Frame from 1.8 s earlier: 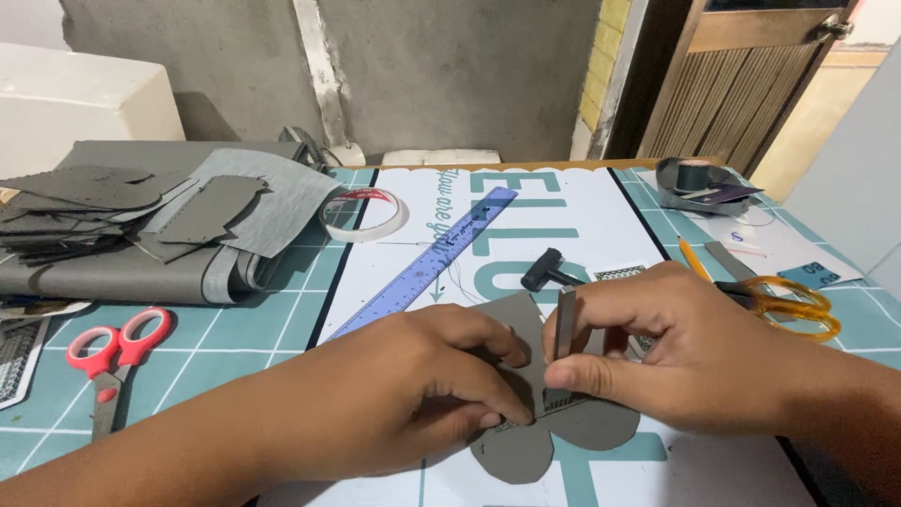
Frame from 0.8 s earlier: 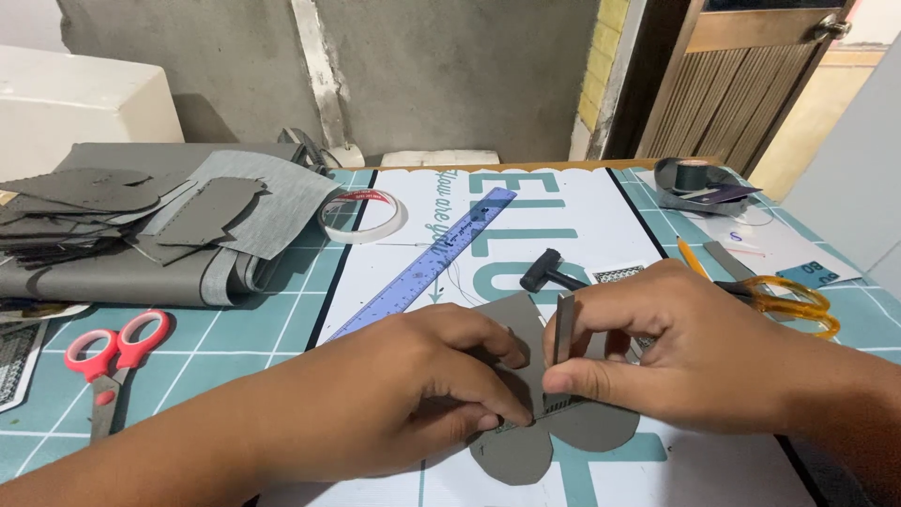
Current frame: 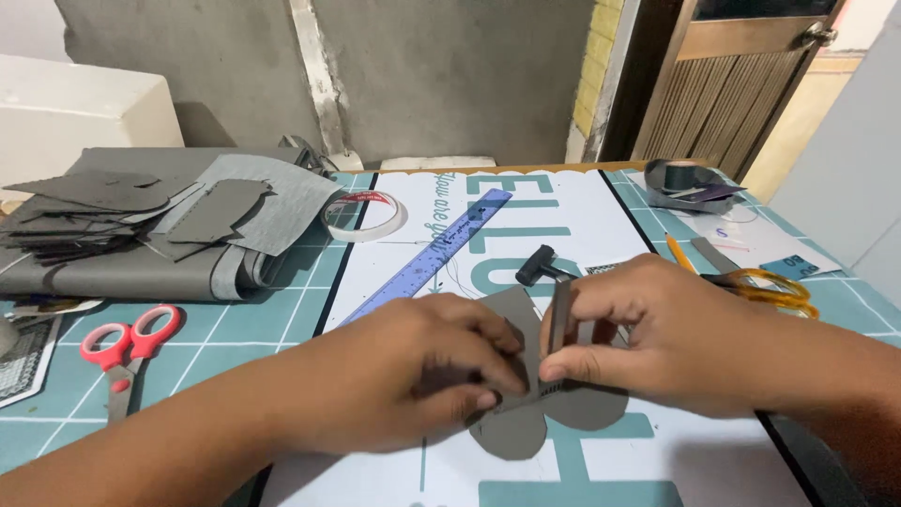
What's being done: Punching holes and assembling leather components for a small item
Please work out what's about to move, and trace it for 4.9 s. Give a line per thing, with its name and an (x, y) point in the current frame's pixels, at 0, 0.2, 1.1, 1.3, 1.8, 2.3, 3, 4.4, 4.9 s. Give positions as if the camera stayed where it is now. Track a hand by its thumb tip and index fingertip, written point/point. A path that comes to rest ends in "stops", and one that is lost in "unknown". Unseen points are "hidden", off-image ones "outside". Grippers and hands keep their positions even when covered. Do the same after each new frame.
metal pronged stitching chisel: (556, 335) (546, 329) (552, 321) (558, 329) (558, 328) (559, 328) (558, 318) (578, 294) (562, 305)
gray lobed leather piece: (532, 394) (536, 396) (536, 396) (536, 396) (536, 396) (536, 396) (536, 396) (538, 377) (526, 371)
left hand: (484, 401)/(521, 405) (518, 358)/(529, 345) (550, 316)/(548, 311) (554, 317)/(547, 316) (551, 332)/(545, 328) (542, 337)/(535, 332) (544, 337)/(534, 326) (504, 411)/(494, 286) (467, 373)/(495, 314)
right hand: (543, 368)/(556, 374) (536, 374)/(554, 370) (582, 281)/(555, 262) (537, 279)/(548, 277) (532, 300)/(547, 298) (531, 305)/(541, 312) (552, 288)/(552, 306) (591, 216)/(583, 249) (559, 246)/(555, 271)

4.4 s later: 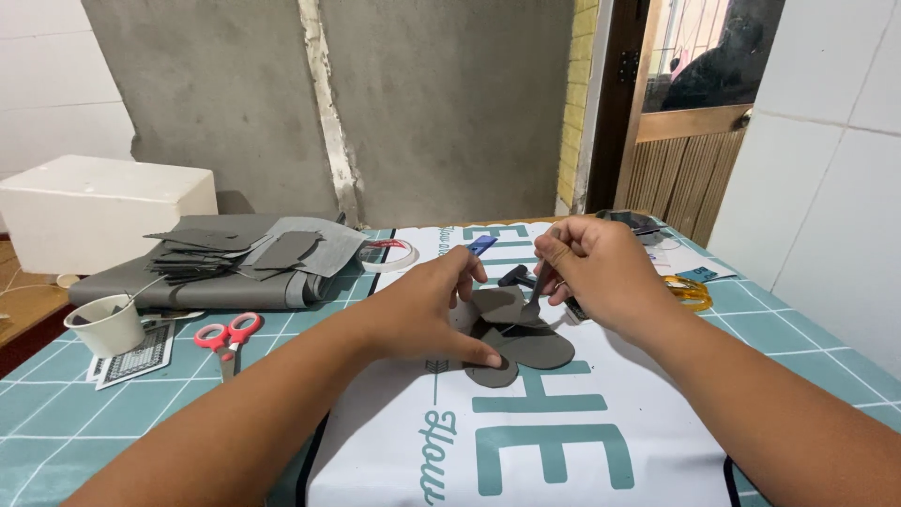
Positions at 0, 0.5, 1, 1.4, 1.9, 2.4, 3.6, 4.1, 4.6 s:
metal pronged stitching chisel: (538, 289) (526, 294) (520, 298) (521, 295) (519, 300) (521, 296) (520, 291) stops
left hand: (490, 362)/(481, 286) (464, 343)/(482, 307) (467, 319)/(474, 302) (501, 279)/(517, 255) (482, 300)/(506, 290) (490, 315)/(505, 311) (523, 270)/(518, 257) stops
right hand: (539, 235)/(539, 259) (520, 253)/(521, 274) (506, 269)/(509, 282) (508, 278)/(520, 292) (502, 274)/(515, 293) (508, 279)/(520, 297) (514, 306)/(524, 314) (515, 303)/(538, 333) (516, 312)/(529, 327)

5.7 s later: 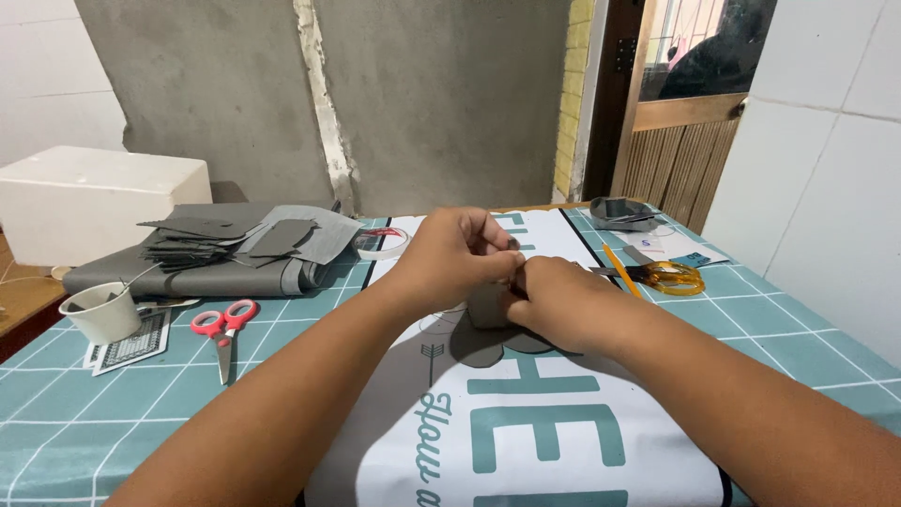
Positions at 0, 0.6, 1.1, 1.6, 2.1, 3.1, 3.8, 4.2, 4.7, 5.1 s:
metal pronged stitching chisel: (514, 275) (515, 275) (516, 276) (514, 275) (507, 277) (510, 281) (506, 279) (506, 280) (501, 277) (496, 270)
left hand: (518, 264)/(511, 257) (520, 266)/(512, 254) (518, 263)/(511, 254) (514, 259)/(510, 250) (510, 264)/(502, 257) (517, 275)/(505, 265) (511, 269)/(500, 262) (516, 272)/(509, 271) (510, 273)/(500, 272) (500, 277)/(493, 271)
right hand: (517, 304)/(528, 310) (511, 293)/(529, 320) (506, 294)/(523, 317) (509, 295)/(525, 321) (509, 299)/(520, 319) (514, 312)/(528, 326) (506, 303)/(518, 322) (505, 302)/(514, 323) (515, 337)/(551, 335) (506, 323)/(545, 328)

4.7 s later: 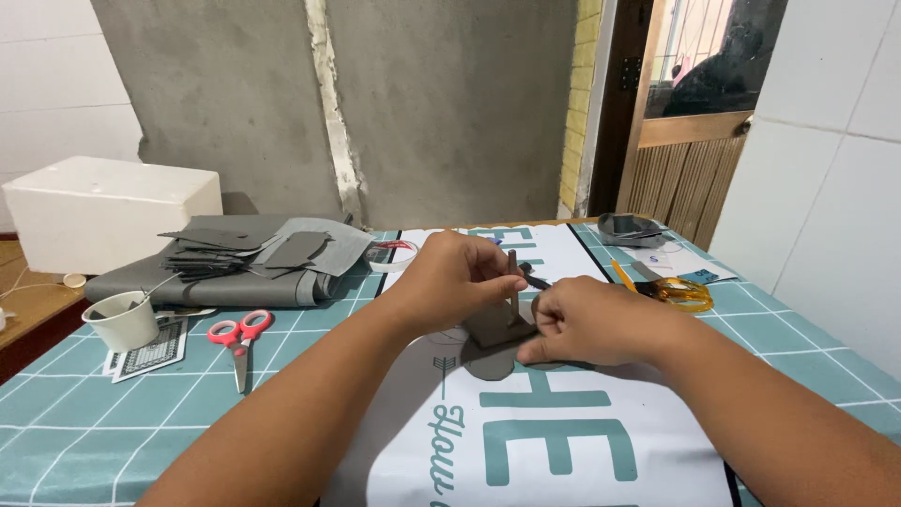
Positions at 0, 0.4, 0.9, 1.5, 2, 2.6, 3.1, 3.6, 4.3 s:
small black hammer: (536, 280) (536, 280) (539, 283) (528, 221) (559, 171) (531, 217) (536, 213) stops
left hand: (522, 288)/(511, 287) (512, 291)/(505, 286) (511, 298)/(498, 297) (509, 308)/(498, 307) stops
right hand: (526, 351)/(562, 350) (517, 337)/(557, 342) (568, 297)/(579, 303) (560, 252)/(573, 226) (578, 196)/(586, 202) (562, 208)/(574, 216) (569, 209)/(582, 215) (576, 205)/(586, 215) (570, 213)/(584, 216)

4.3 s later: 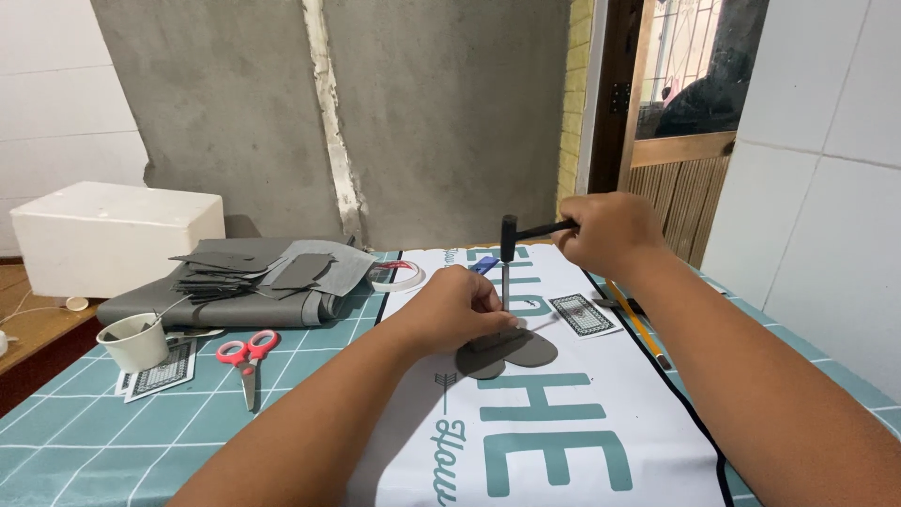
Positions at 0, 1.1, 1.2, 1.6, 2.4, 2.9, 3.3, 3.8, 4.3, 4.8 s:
small black hammer: (538, 231) (539, 226) (542, 220) (534, 233) (555, 189) (516, 256) (534, 249) (538, 229) stops
left hand: (508, 323)/(497, 325) (508, 323)/(499, 324) (509, 322)/(500, 323) (510, 323)/(500, 326) (510, 322)/(498, 324) (504, 296)/(504, 297) (518, 295)/(498, 317) stops
right hand: (567, 233)/(580, 235) (564, 230)/(578, 232) (564, 228)/(575, 234) (566, 233)/(577, 240) (566, 228)/(576, 246) (539, 263)/(550, 288) (578, 260)/(581, 292) (584, 242)/(585, 274) (580, 243)/(593, 275) (581, 248)/(589, 280)

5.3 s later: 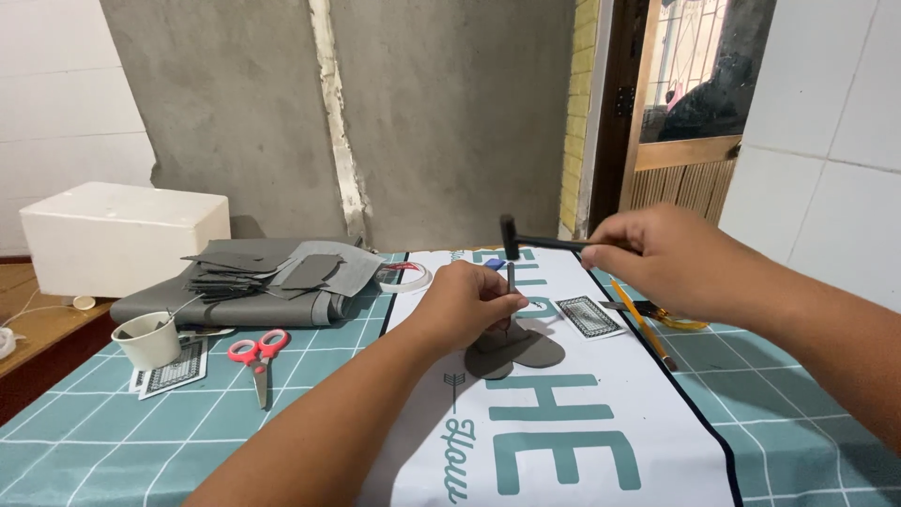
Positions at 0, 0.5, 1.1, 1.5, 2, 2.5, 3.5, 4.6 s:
small black hammer: (542, 242) (541, 231) (540, 234) (544, 220) (542, 237) (543, 245) stops
right hand: (584, 252)/(590, 281) (586, 244)/(581, 264) (583, 251)/(581, 278) (590, 237)/(581, 264) (589, 249)/(585, 278) (589, 254)/(586, 283) (618, 257)/(616, 291) (613, 255)/(590, 283)

